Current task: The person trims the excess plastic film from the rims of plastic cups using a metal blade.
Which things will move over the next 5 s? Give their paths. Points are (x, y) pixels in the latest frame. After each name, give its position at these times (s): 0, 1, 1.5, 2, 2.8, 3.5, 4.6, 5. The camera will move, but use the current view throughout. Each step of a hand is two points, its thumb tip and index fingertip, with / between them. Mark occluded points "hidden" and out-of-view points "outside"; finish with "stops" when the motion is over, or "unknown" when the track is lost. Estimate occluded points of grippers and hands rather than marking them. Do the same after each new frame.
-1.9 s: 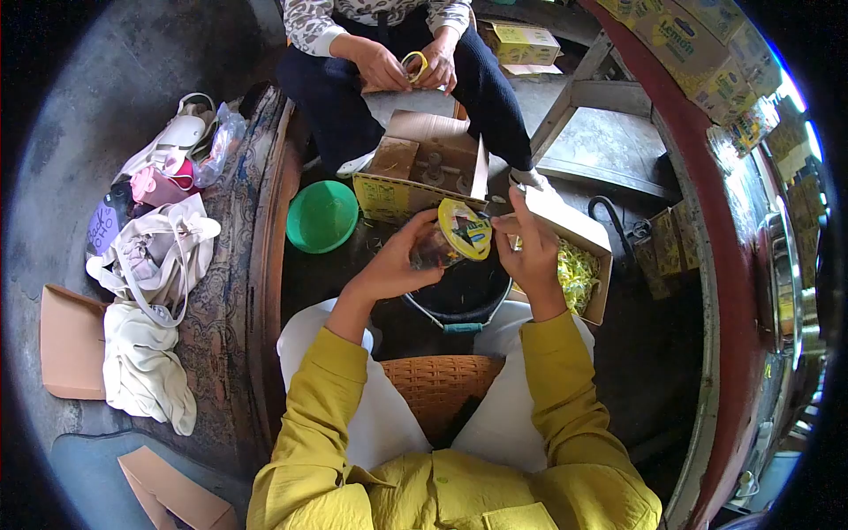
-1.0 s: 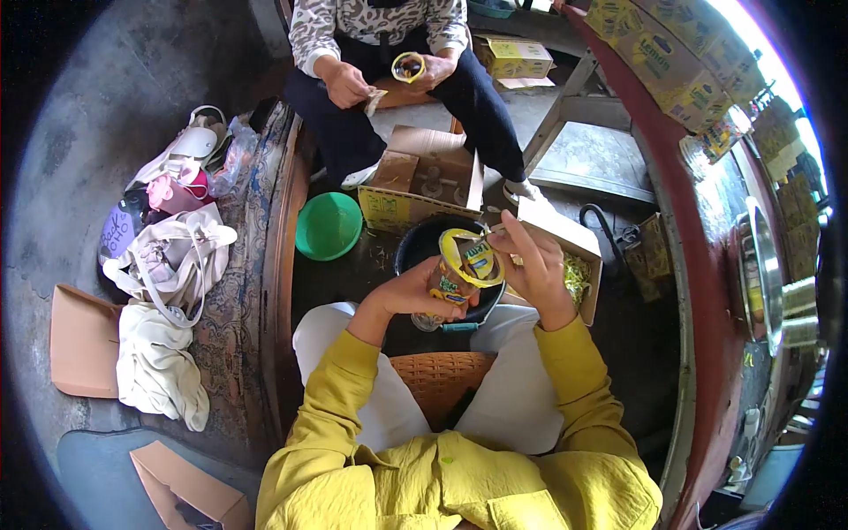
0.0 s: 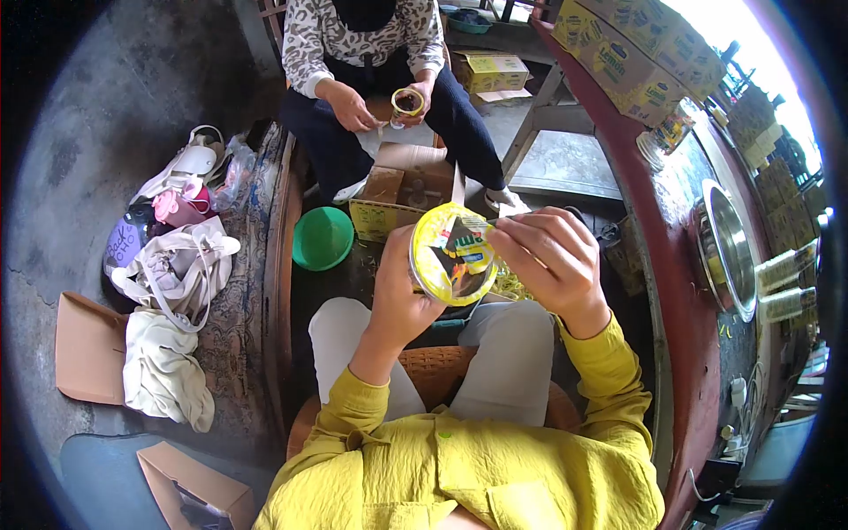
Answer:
clear plastic cup with yellow film rim: (452, 254) (466, 284) (454, 278) (360, 232) (358, 112) (344, 228) (348, 250) (358, 238)
flat metal blade: (480, 238) (509, 249) (515, 251) (540, 195) (485, 24) (447, 261) (479, 267) hidden
left hand: (465, 277)/(432, 228) (472, 325)/(459, 261) (467, 325)/(459, 261) (403, 256)/(368, 208) (402, 133)/(369, 98) (369, 240)/(351, 221) (373, 260)/(349, 243) (381, 254)/(363, 235)
right hand: (508, 246)/(498, 229) (514, 271)/(507, 250) (547, 265)/(539, 240) (534, 239)/(558, 170) (481, 36)/(493, 15) (457, 268)/(452, 251) (490, 282)/(496, 254) (501, 316)/(502, 314)

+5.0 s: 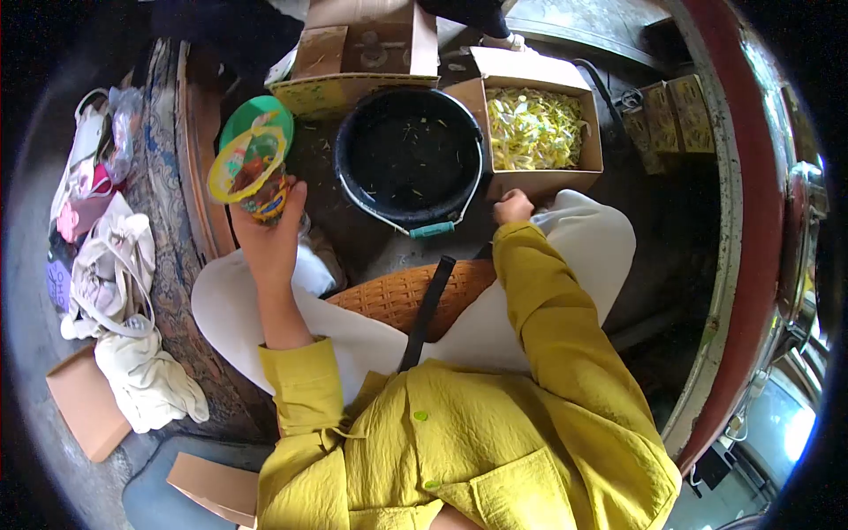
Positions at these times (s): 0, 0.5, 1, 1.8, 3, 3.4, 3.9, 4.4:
clear plastic cup with yellow film rim: (254, 175) (299, 167) (342, 175) (362, 171) (392, 152) (396, 151) (435, 48) (115, 83)
flat metal blade: hidden hidden hidden hidden (538, 137) (541, 145) (642, 12) hidden
left hand: (299, 187)/(264, 164) (338, 186)/(306, 156) (376, 194)/(357, 162) (392, 192)/(370, 155) (408, 183)/(387, 138) (411, 180)/(388, 140) (469, 137)/outside unknown
right hand: (503, 205)/(505, 201) (454, 223)/(456, 213) (442, 222)/(451, 227) (445, 221)/(447, 218) (550, 145)/(545, 119) (553, 155)/(550, 118) (633, 48)/(656, 14) unknown

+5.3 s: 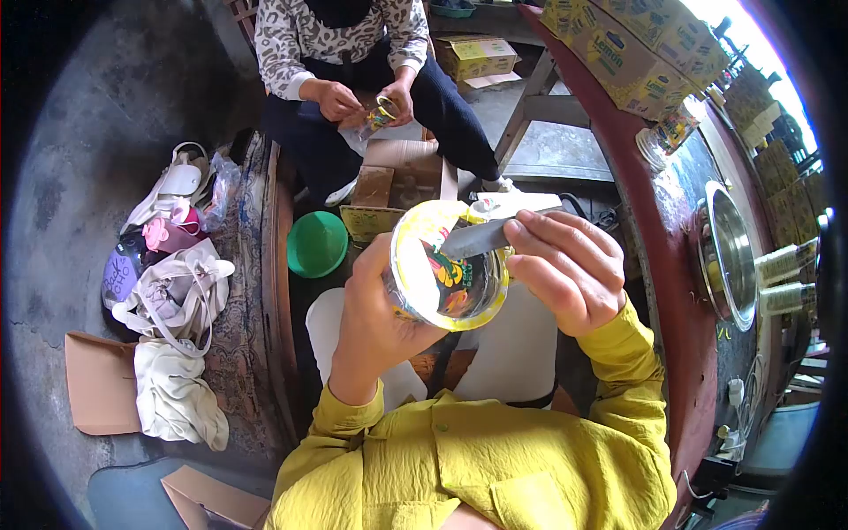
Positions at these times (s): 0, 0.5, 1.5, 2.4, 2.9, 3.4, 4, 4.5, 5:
clear plastic cup with yellow film rim: (447, 266) (462, 264) (469, 279) (444, 241) (442, 245) (462, 258) (461, 260) (451, 253) (442, 243)
flat metal blade: (482, 237) (492, 235) (476, 245) (482, 213) (455, 220) (468, 235) (463, 222) (554, 211) (493, 185)
left hand: (469, 305)/(405, 235) (473, 306)/(426, 230) (463, 343)/(470, 250) (448, 289)/(432, 209) (454, 290)/(433, 216) (464, 313)/(462, 235) (453, 319)/(478, 254) (445, 317)/(467, 236) (450, 292)/(446, 219)
right hand: (516, 268)/(516, 253) (527, 256)/(521, 241) (510, 252)/(494, 218) (520, 222)/(512, 185) (493, 232)/(477, 190) (505, 239)/(492, 202) (501, 234)/(487, 195) (527, 198)/(540, 163) (500, 234)/(491, 206)

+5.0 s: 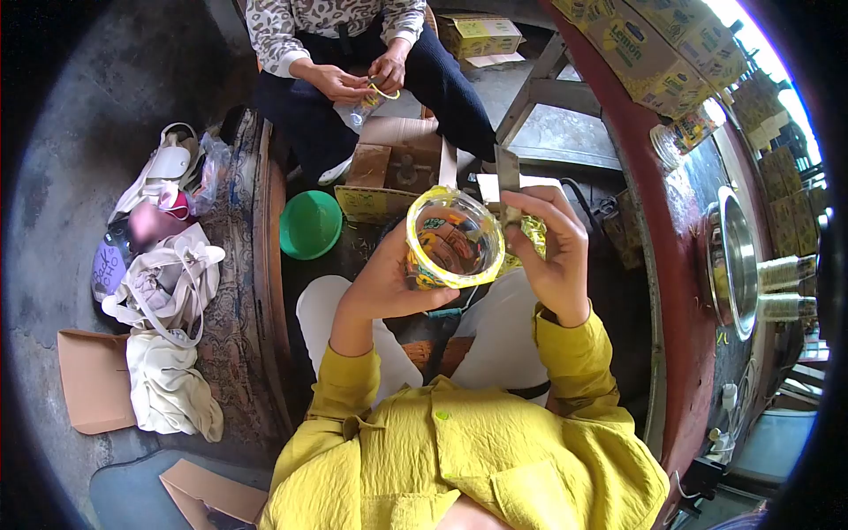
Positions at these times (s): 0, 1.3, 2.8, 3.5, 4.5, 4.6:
clear plastic cup with yellow film rim: (452, 241) (452, 247) (450, 279) (441, 287) (465, 303) (467, 299)
flat metal blade: (509, 179) (489, 192) (487, 189) (485, 221) (499, 169) (507, 158)
left hand: (459, 296)/(456, 215) (454, 289)/(450, 220) (444, 331)/(463, 258) (416, 345)/(466, 287) (439, 352)/(488, 306) (439, 351)/(489, 303)
right hand: (514, 233)/(507, 203) (505, 229)/(507, 219) (503, 221)/(500, 215) (501, 256)/(489, 249) (518, 196)/(515, 197) (526, 181)/(525, 183)

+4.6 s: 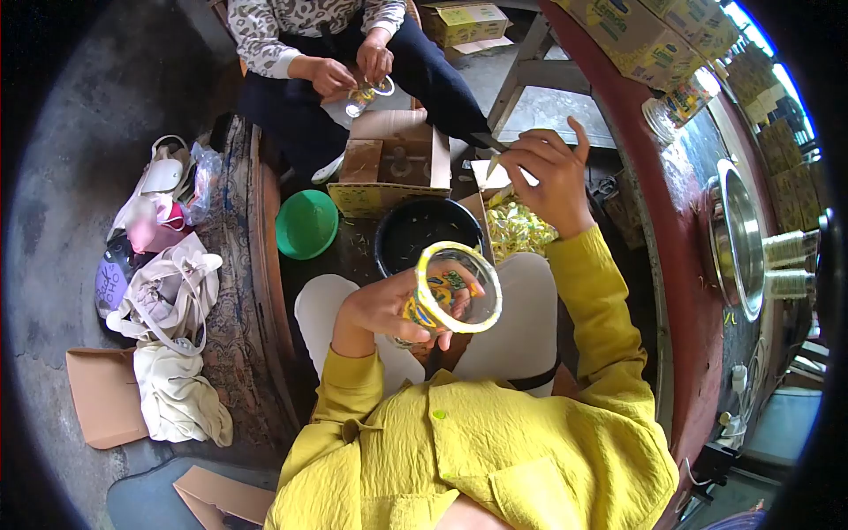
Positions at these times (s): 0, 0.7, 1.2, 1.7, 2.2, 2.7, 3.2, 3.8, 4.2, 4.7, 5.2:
clear plastic cup with yellow film rim: (452, 291) (438, 258) (436, 226) (404, 266) (393, 275) (410, 283) (418, 267) (428, 235) (399, 230) (338, 236) (361, 230)
flat metal blade: (489, 142) (554, 190) (552, 174) (420, 183) (396, 208) (421, 180) (542, 172) (543, 174) (491, 153) (442, 227) (451, 182)
left hand: (425, 348)/(477, 294) (425, 308)/(457, 256) (435, 271)/(433, 209) (423, 322)/(395, 236) (420, 321)/(378, 239) (429, 334)/(405, 252) (441, 314)/(411, 235) (451, 275)/(422, 215) (426, 266)/(396, 214) (371, 266)/(337, 221) (392, 259)/(357, 211)
right hand: (511, 164)/(510, 166) (552, 203)/(554, 202) (543, 170)/(543, 166) (447, 223)/(446, 209) (422, 239)/(433, 227) (442, 213)/(455, 202) (523, 162)/(525, 165) (540, 178)/(540, 172) (492, 172)/(501, 129) (452, 224)/(447, 203) (449, 202)/(457, 181)

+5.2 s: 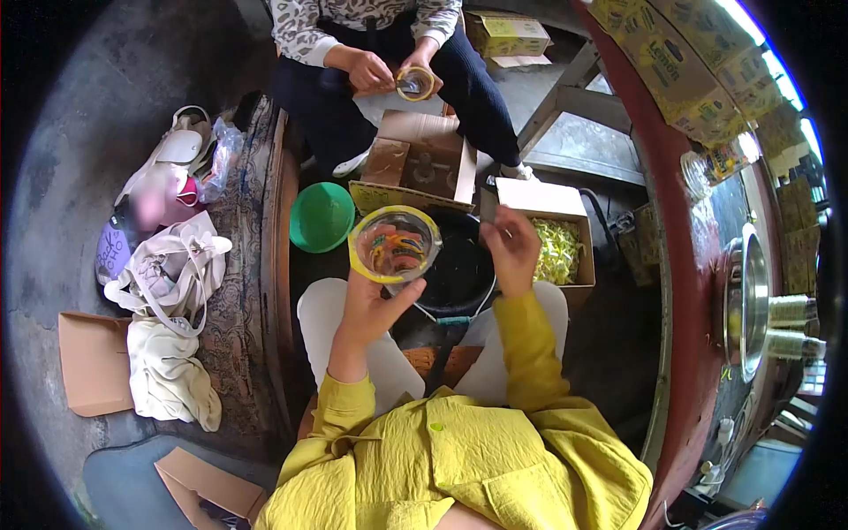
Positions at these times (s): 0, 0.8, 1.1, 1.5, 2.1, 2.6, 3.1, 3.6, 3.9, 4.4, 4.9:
clear plastic cup with yellow film rim: (394, 248) (425, 284) (427, 291) (426, 289) (431, 287) (444, 296) (445, 303) (449, 313) (443, 281) (445, 285) (458, 311)
flat metal blade: (488, 208) (497, 289) (508, 291) (501, 287) (500, 281) (512, 272) (507, 275) (504, 268) (519, 267) (512, 275) (522, 272)
left hand: (422, 284)/(391, 227) (451, 329)/(413, 254) (464, 324)/(408, 253) (467, 319)/(399, 255) (465, 324)/(404, 247) (473, 327)/(425, 259) (469, 341)/(431, 258) (469, 361)/(452, 271) (459, 330)/(439, 246) (478, 333)/(444, 246) (479, 355)/(467, 274)
right hand: (483, 229)/(495, 209) (490, 306)/(505, 297) (499, 306)/(515, 297) (495, 303)/(510, 294) (492, 295)/(505, 291) (506, 291)/(518, 283) (506, 291)/(514, 280) (504, 283)/(512, 272) (509, 284)/(526, 273) (507, 290)/(521, 281) (512, 292)/(527, 280)

